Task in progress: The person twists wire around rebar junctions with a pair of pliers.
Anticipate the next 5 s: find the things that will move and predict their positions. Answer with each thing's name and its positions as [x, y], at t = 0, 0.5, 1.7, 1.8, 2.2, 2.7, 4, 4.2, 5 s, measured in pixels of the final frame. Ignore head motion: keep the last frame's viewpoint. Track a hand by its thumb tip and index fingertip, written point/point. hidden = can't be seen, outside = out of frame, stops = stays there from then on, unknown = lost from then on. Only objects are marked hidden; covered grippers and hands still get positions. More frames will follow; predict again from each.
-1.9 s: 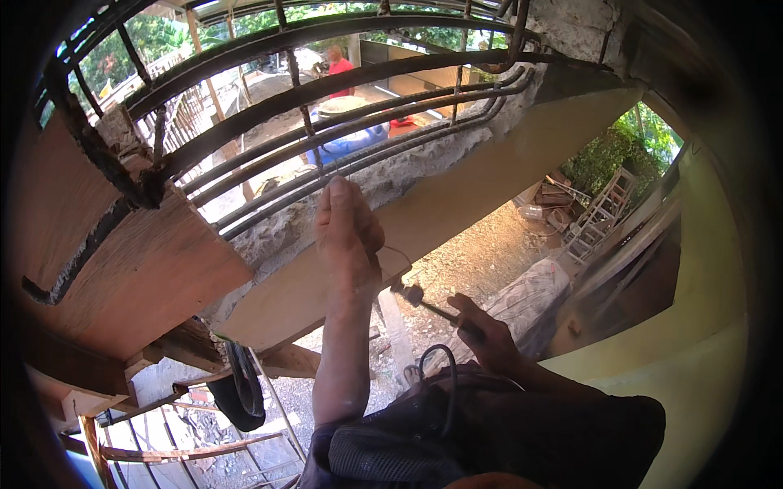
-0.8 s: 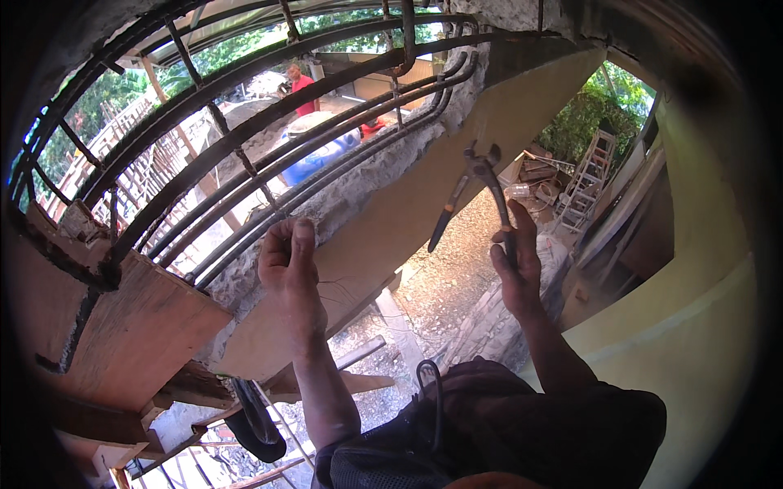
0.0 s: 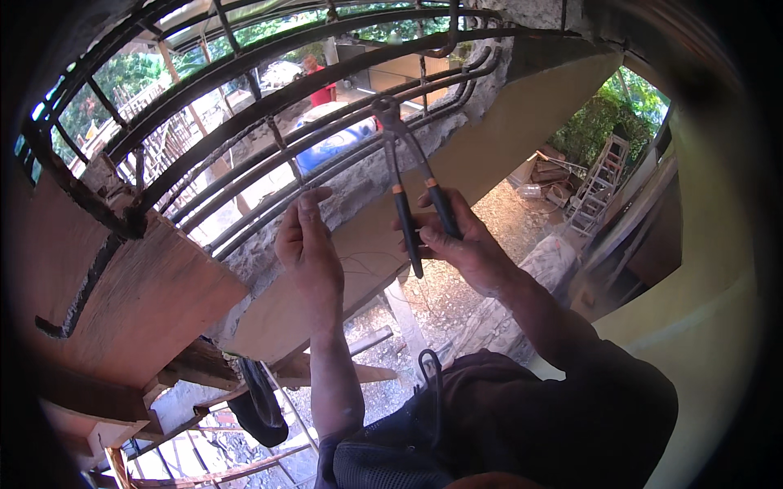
black and orange-handled pliers: [410, 177] [375, 201] [351, 199] [350, 198] [364, 218] [360, 210] [363, 207] [365, 211] [365, 204]
thin tie wire: [340, 254] [347, 260] [351, 255] [353, 255] [337, 261] [305, 248] [313, 274] [310, 239] [321, 229]
left hand: [305, 198]/[327, 192] [318, 195]/[335, 197] [315, 197]/[334, 201] [315, 198]/[334, 202] [302, 194]/[321, 205] [308, 200]/[307, 195] [287, 191]/[291, 192] [294, 198]/[291, 197] [316, 205]/[315, 202]
right hand: [427, 230]/[422, 200] [409, 241]/[397, 210] [368, 242]/[377, 239] [366, 243]/[377, 241] [374, 243]/[385, 273] [380, 236]/[363, 210] [375, 244]/[385, 257] [385, 229]/[365, 222] [381, 233]/[365, 212]

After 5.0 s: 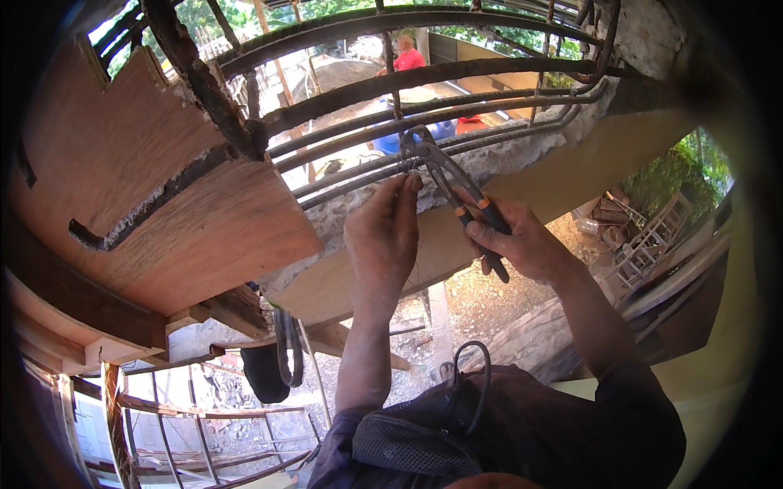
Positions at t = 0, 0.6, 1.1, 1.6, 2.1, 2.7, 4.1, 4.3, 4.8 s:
black and orange-handled pliers: [459, 196] [462, 201] [486, 224] [506, 224] [515, 201] [447, 185] [522, 206] [564, 206] [690, 194]
thin tie wire: [411, 208] [417, 204] [408, 197] [408, 200] [415, 243] [401, 252] [415, 200] [422, 253] [417, 269]
left hand: [413, 183]/[412, 180] [420, 180]/[415, 175] [399, 174]/[393, 176] [405, 189]/[404, 194] [417, 237]/[423, 234] [398, 247]/[405, 247] [427, 182]/[408, 190] [422, 205]/[408, 228] [420, 227]/[407, 246]
right hand: [469, 228]/[455, 203] [468, 209]/[482, 249] [490, 228]/[465, 236] [504, 235]/[483, 231] [510, 226]/[503, 221] [459, 216]/[464, 213] [518, 216]/[504, 208] [560, 207]/[548, 196] [720, 192]/[719, 176]

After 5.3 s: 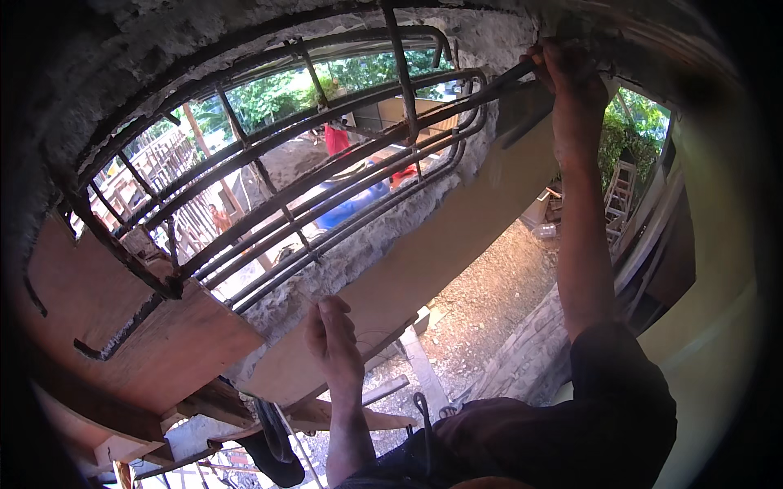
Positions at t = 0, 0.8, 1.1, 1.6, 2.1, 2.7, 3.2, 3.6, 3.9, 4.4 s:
black and orange-handled pliers: [551, 86] [502, 126] stops
thin tie wire: [357, 333] [375, 325] [362, 329] [366, 349] [390, 334] [384, 333] [398, 309] [427, 307] [440, 309] [442, 300]
left hand: [324, 300]/[345, 311] [372, 302]/[380, 315] [356, 307]/[366, 320] [360, 338]/[369, 351] [383, 312]/[390, 330] [377, 314]/[385, 330] [395, 305]/[404, 314] [428, 309]/[428, 316] [435, 315]/[442, 320] [434, 310]/[442, 312]
right hand: [552, 47]/[546, 49] [497, 167]/[491, 150] [411, 145]/[401, 128] [367, 56]/[363, 41] [364, 34]/[365, 43] [428, 51]/[443, 35] [406, 309]/[394, 289] [441, 312]/[441, 305] [460, 303]/[463, 301] [491, 223]/[491, 224]

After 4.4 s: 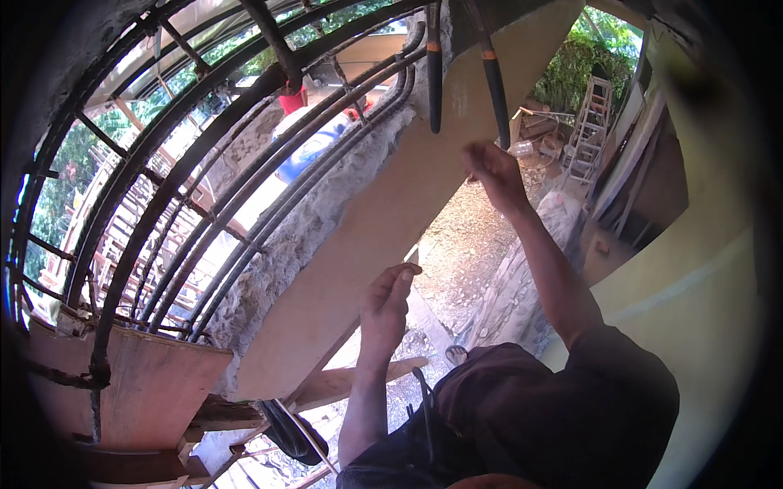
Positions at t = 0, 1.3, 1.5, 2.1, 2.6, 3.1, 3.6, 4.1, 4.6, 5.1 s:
thin tie wire: [418, 259] [443, 187] [458, 156] [417, 158] [423, 164] [448, 153] [438, 155] [443, 164] [425, 172] [420, 169]
left hand: [410, 274]/[421, 272] [431, 193]/[429, 188] [439, 163]/[436, 158] [406, 141]/[404, 137] [394, 111]/[399, 116] [398, 84]/[408, 94] [400, 90]/[405, 88] [410, 91]/[405, 87] [416, 103]/[413, 93] [410, 106]/[409, 96]
right hand: [461, 158]/[462, 159] [455, 187]/[449, 173] [480, 159]/[476, 155] [445, 109]/[439, 96] [434, 87]/[423, 80] [418, 80]/[407, 70] [410, 85]/[409, 79] [416, 83]/[428, 88] [415, 90]/[427, 88] [421, 78]/[425, 74]

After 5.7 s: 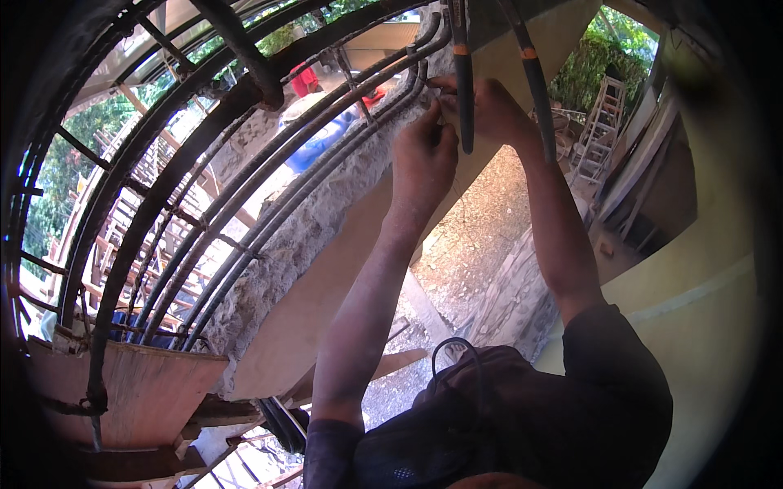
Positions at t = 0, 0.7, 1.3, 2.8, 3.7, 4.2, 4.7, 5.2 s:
black and orange-handled pliers: [493, 46] [493, 46] [493, 46] [622, 83] [530, 289] [529, 264] [590, 237] [531, 149]
thin tie wire: [443, 128] [451, 142] [471, 151] [448, 111] stops
left hand: [449, 126]/[448, 111] [443, 117]/[450, 112] [443, 93]/[453, 97] [445, 101]/[452, 97] [448, 104]/[449, 100] [432, 100]/[452, 87] [440, 89]/[457, 92] [442, 97]/[456, 97]
right hand: [442, 98]/[435, 86] [435, 82]/[434, 98] [469, 114]/[459, 87] [661, 13]/outside [519, 279]/[512, 265] [517, 266]/[519, 244] [586, 256]/[580, 222] [542, 172]/[528, 123]

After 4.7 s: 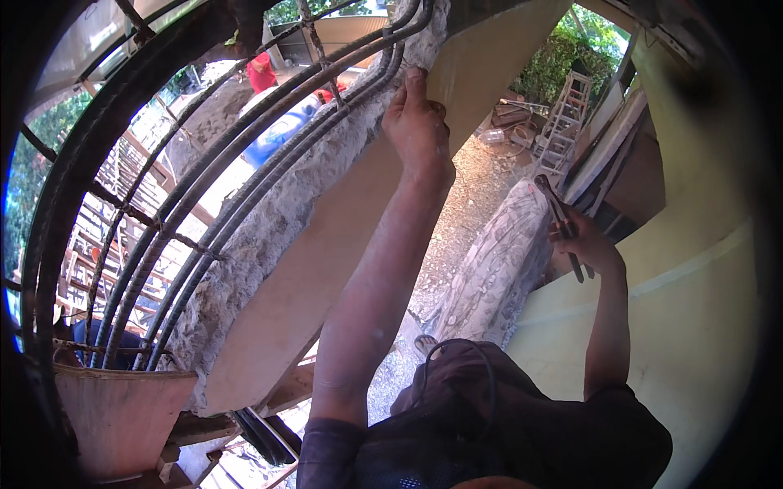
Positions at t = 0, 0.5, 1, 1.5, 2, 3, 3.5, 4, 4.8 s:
black and orange-handled pliers: [564, 226] [509, 137] [468, 105] [476, 104] [475, 106] [477, 111] [467, 109] [451, 135] [478, 75]
left hand: [417, 72]/[434, 76] [419, 81]/[432, 82] [425, 83]/[431, 88] [426, 85]/[425, 95] [426, 85]/[426, 95] [448, 69]/[467, 92] [446, 59]/[458, 76] [441, 69]/[434, 104] [445, 42]/[454, 62]
right hand: [560, 244]/[554, 211] [520, 160]/[506, 111] [488, 129]/[461, 80] [493, 119]/[466, 75] [490, 124]/[463, 79] [475, 109]/[460, 100] [487, 146]/[489, 121] [463, 156]/[455, 164] [511, 104]/[502, 78]

